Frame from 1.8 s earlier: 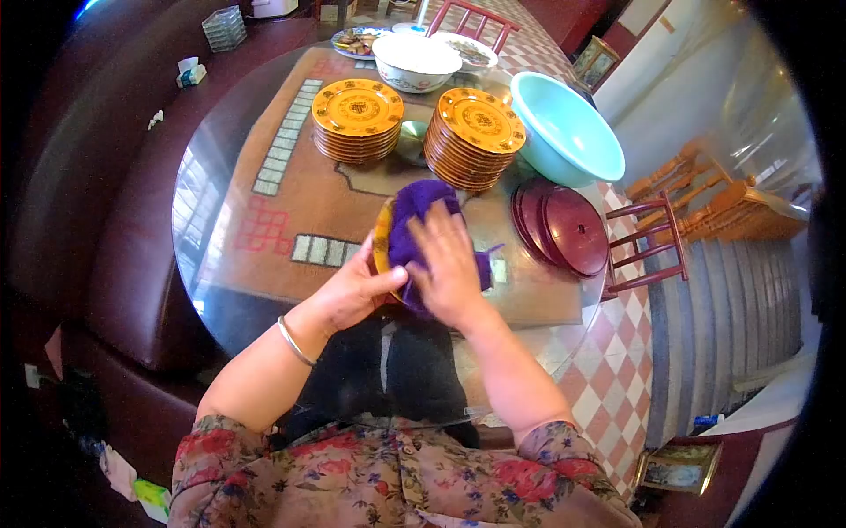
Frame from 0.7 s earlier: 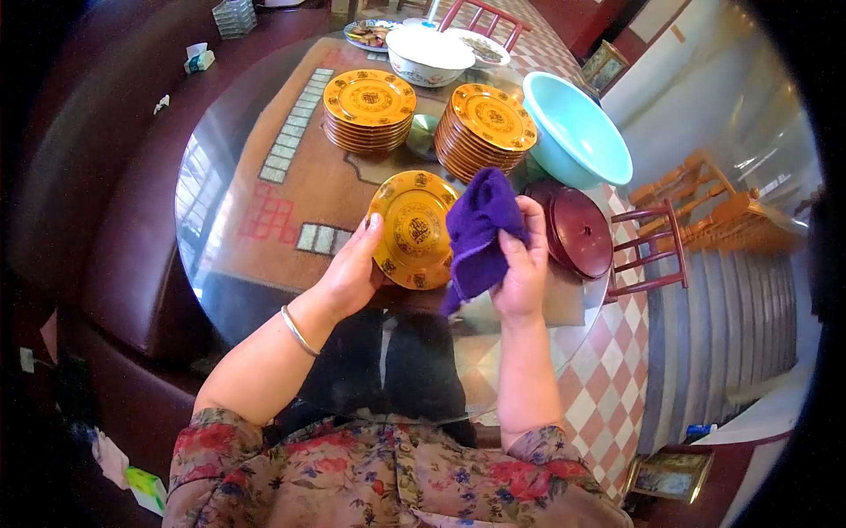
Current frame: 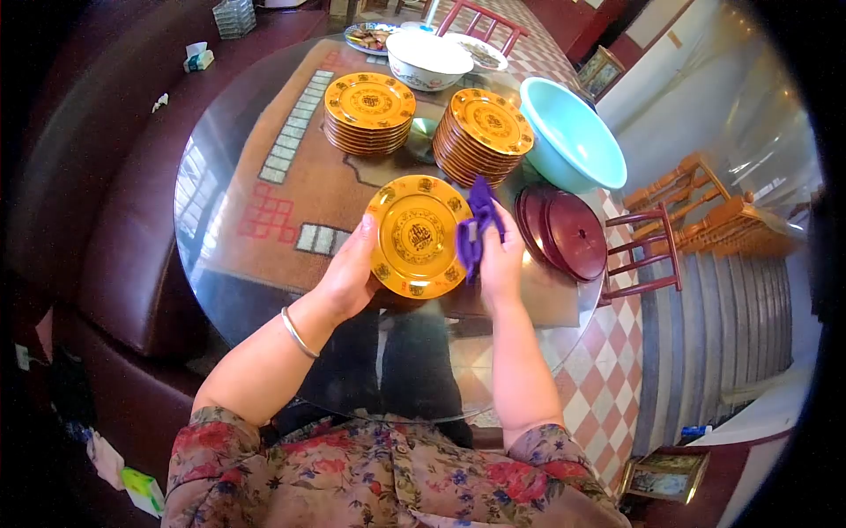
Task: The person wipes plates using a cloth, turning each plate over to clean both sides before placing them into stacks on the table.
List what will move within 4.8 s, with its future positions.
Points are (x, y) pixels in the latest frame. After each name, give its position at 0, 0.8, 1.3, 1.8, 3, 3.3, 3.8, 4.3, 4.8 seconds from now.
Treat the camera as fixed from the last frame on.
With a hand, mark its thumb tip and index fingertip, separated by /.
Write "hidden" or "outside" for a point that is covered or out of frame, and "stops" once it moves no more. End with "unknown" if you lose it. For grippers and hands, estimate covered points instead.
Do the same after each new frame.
purple cloth: (477, 227) (506, 254) (460, 222) (487, 240) (438, 243) (443, 242) (458, 252) (459, 244) (466, 231)
amber patterned plate: (419, 236) (453, 246) (427, 240) (435, 240) (412, 228) (425, 259) (421, 251) (420, 248) (406, 228)
left hand: (366, 212)/(397, 210) (419, 277)/(442, 249) (428, 293)/(435, 251) (427, 273)/(438, 251) (367, 221)/(401, 222) (394, 242)/(416, 252) (388, 228)/(414, 234) (389, 235)/(408, 241) (362, 213)/(395, 211)
right hand: (482, 222)/(481, 203) (539, 217)/(480, 206) (456, 244)/(461, 225) (481, 232)/(490, 219) (427, 269)/(433, 255) (430, 259)/(439, 246) (465, 247)/(472, 223) (451, 236)/(461, 219) (457, 237)/(468, 219)

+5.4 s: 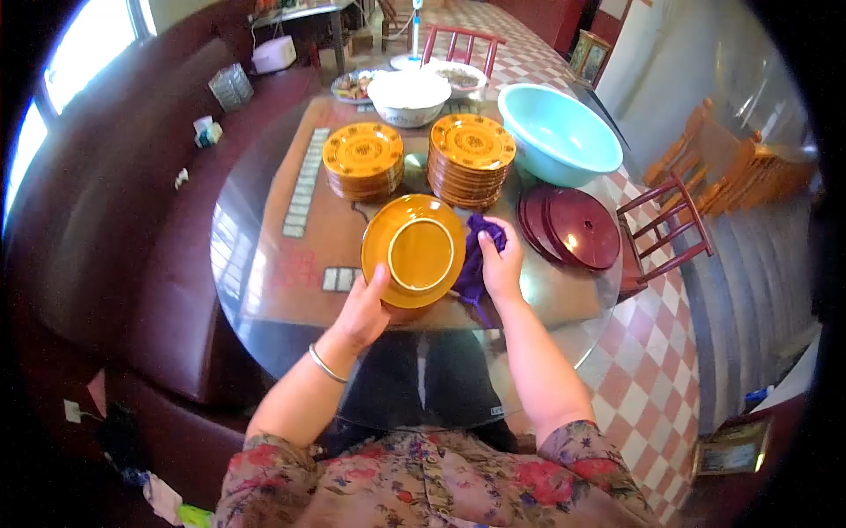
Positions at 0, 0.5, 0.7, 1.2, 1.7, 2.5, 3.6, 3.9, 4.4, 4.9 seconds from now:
purple cloth: (478, 260) (470, 259) (473, 260) (472, 259) (472, 259) (487, 251) (482, 262) (493, 264) (415, 281) (440, 261)
amber patterned plate: (415, 251) (368, 151) (365, 152) (361, 146) stops
amber patterned plate: (472, 141) (472, 141) (472, 141) (472, 141) (472, 141) (472, 144) (483, 191) (418, 245) (418, 292) (424, 295)
stack of amber plates: (469, 162) (469, 162) (469, 162) (469, 162) (469, 162) (471, 162) (472, 205) stops
left hand: (380, 262)/(400, 252) (361, 182)/(384, 157) (352, 185)/(381, 162) (386, 181)/(379, 142) (458, 149)/(420, 150) (449, 125)/(457, 143) (456, 197)/(445, 158) (393, 278)/(387, 240) (410, 326)/(407, 284) (414, 326)/(406, 276)
right hand: (481, 234)/(485, 221) (480, 234)/(486, 222) (481, 234)/(486, 221) (481, 233)/(485, 221) (480, 232)/(485, 220) (508, 220)/(512, 210) (509, 228)/(516, 221) (530, 222)/(528, 218) (429, 272)/(429, 257) (452, 253)/(459, 232)

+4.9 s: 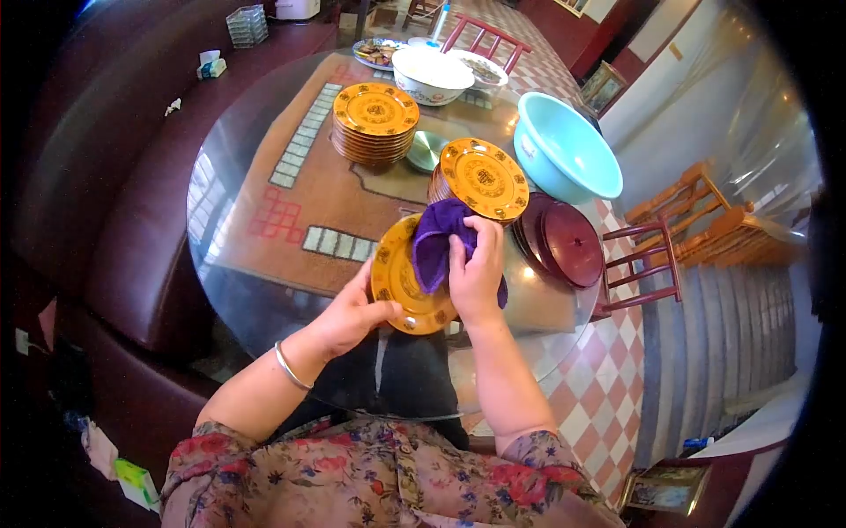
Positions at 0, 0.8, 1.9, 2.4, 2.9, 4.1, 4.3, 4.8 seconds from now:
purple cloth: (440, 243) (464, 250) (401, 277) (404, 262) (407, 266) (492, 261) (499, 258) (499, 256)
amber patterned plate: (416, 275) (420, 258) (418, 252) (395, 239) (409, 253) (386, 111) (378, 111) (377, 106)
left hand: (404, 305)/(401, 251) (368, 258)/(366, 215) (407, 317)/(413, 285) (381, 273)/(399, 259) (400, 302)/(408, 278) (359, 143)/(386, 127) (354, 139)/(383, 125) (437, 168)/(452, 117)
right hand: (454, 238)/(467, 218) (457, 250)/(448, 233) (401, 292)/(402, 278) (401, 277)/(412, 264) (408, 280)/(415, 266) (524, 228)/(523, 222) (533, 228)/(530, 224) (537, 227)/(535, 221)

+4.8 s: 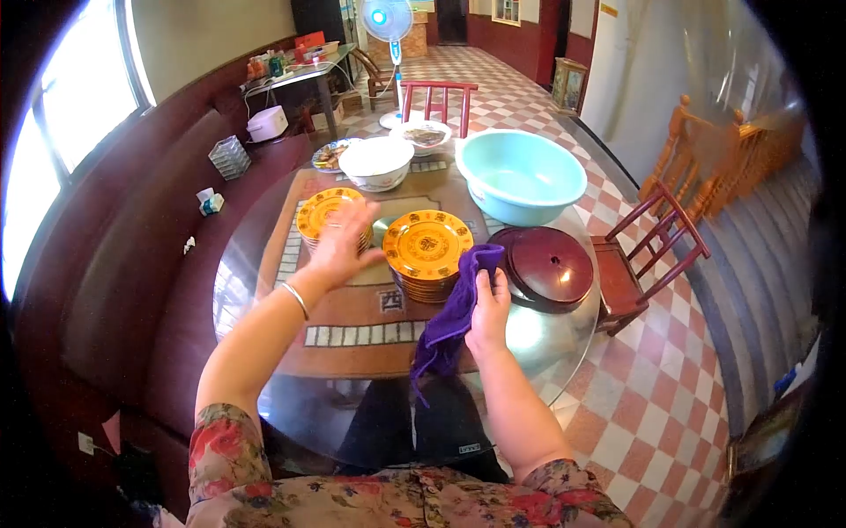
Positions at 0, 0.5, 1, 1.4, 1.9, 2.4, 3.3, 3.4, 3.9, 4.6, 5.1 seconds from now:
purple cloth: (455, 309) (452, 316) (437, 320) (423, 336) (403, 327) (391, 340) (401, 346) (380, 351) (407, 360) (440, 356) (394, 320)
amber patterned plate: (427, 244) (426, 248) (388, 305) (371, 323) (373, 327) (382, 339) (369, 327) (380, 338) (360, 324) (398, 338) (367, 330)
left hand: (381, 253)/(376, 206) (402, 288)/(421, 269) (364, 333)/(370, 331) (303, 332)/(335, 299) (355, 347)/(367, 320) (366, 364)/(378, 333) (325, 316)/(360, 314) (338, 320)/(371, 319) (306, 314)/(340, 308) (367, 361)/(395, 335) (377, 369)/(383, 345)
right hand: (482, 270)/(480, 265) (484, 269)/(480, 265) (445, 285)/(437, 278) (407, 314)/(408, 305) (404, 324)/(406, 296) (391, 326)/(394, 311) (402, 316)/(398, 299) (381, 336)/(373, 309) (407, 308)/(401, 293) (428, 303)/(418, 297) (398, 318)/(390, 302)

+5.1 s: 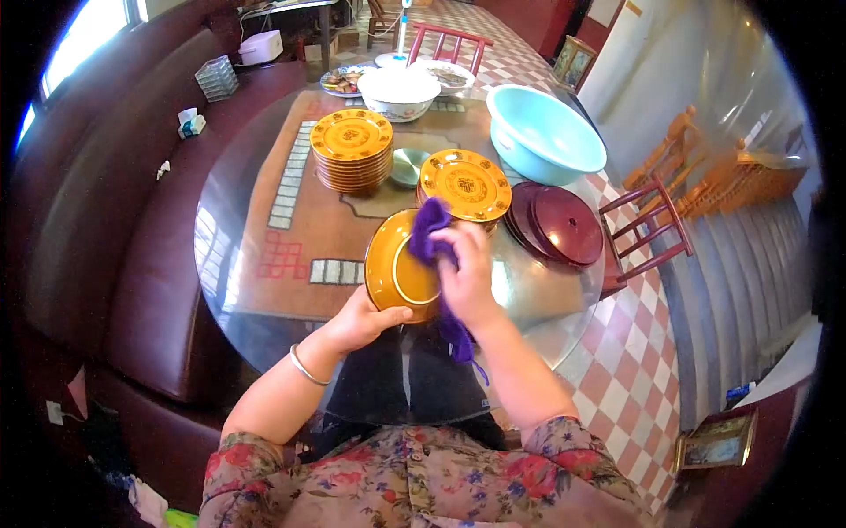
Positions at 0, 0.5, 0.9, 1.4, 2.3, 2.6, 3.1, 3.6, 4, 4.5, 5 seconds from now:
purple cloth: (436, 257) (459, 270) (412, 267) (445, 269) (470, 279) (481, 274) (480, 271) (478, 275) (472, 276) (418, 244) (407, 270)
amber patterned plate: (408, 267) (422, 273) (386, 242) (401, 261) (358, 135) (351, 137) stops
amber patterned plate: (465, 185) (465, 185) (465, 185) (465, 185) (465, 185) (465, 185) (465, 185) (462, 186) (391, 257) (408, 276) (400, 261)
left hand: (414, 312)/(418, 284) (418, 318)/(426, 292) (338, 246)/(380, 241) (362, 257)/(388, 254) (355, 165)/(372, 147) (344, 164)/(366, 148) (410, 160)/(389, 133) (440, 178)/(433, 174) (371, 292)/(367, 248) (392, 313)/(392, 264) (370, 281)/(377, 255)
right hand: (438, 256)/(437, 237) (458, 237)/(465, 224) (413, 278)/(410, 262) (439, 251)/(443, 235) (487, 235)/(489, 222) (497, 229)/(499, 217) (504, 223)/(503, 213) (505, 225)/(502, 216) (497, 226)/(503, 217) (409, 265)/(409, 251) (378, 296)/(380, 276)

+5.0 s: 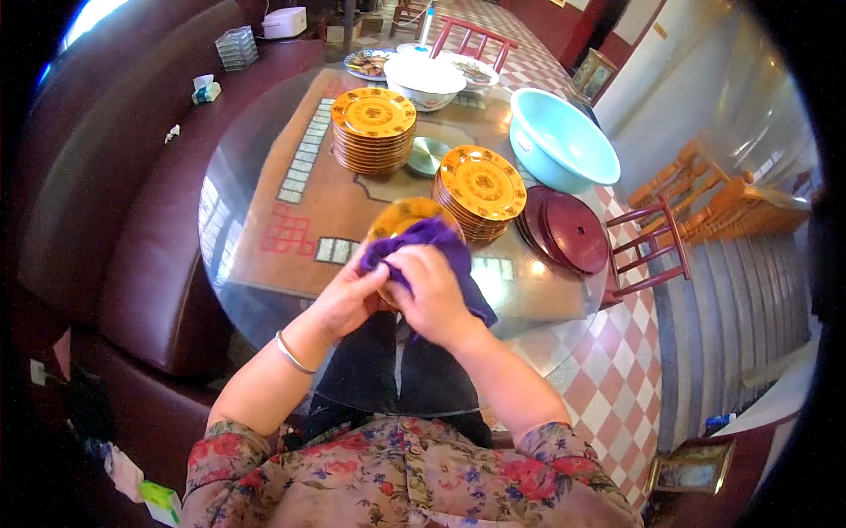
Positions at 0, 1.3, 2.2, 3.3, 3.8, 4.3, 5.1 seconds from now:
purple cloth: (423, 257) (416, 248) (455, 229) (402, 250) (423, 242) (409, 261) (519, 244)
amber patterned plate: (414, 248) (394, 248) (380, 229) (406, 246) (413, 271) (381, 224) (392, 175)
left hand: (384, 265)/(391, 239) (357, 240)/(373, 227) (334, 232)/(346, 215) (399, 298)/(402, 266) (412, 313)/(423, 290) (337, 238)/(375, 230) (368, 210)/(375, 195)
right hand: (389, 281)/(395, 260) (421, 291)/(415, 246) (446, 237)/(451, 220) (424, 267)/(417, 242) (434, 252)/(433, 236) (425, 265)/(420, 244) (548, 222)/(549, 210)

